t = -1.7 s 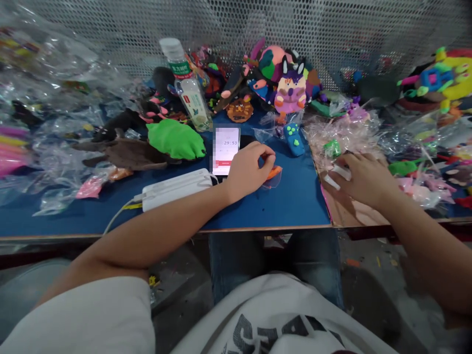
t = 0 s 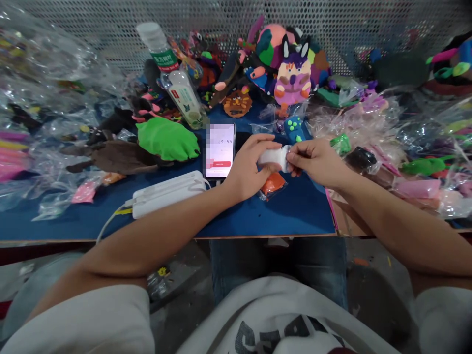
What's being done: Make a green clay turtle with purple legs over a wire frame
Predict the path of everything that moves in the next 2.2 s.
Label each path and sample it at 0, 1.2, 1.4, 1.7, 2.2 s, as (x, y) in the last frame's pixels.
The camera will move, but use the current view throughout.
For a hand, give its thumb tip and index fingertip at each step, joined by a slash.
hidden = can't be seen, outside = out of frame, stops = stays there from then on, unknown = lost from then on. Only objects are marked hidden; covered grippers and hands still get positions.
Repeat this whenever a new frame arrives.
left hand: (282, 164)/(281, 147) (286, 179)/(284, 150) (286, 181)/(285, 152) stops
right hand: (280, 155)/(287, 166) (284, 163)/(286, 166) (284, 166)/(287, 169) (283, 170)/(288, 170) (281, 169)/(288, 171)

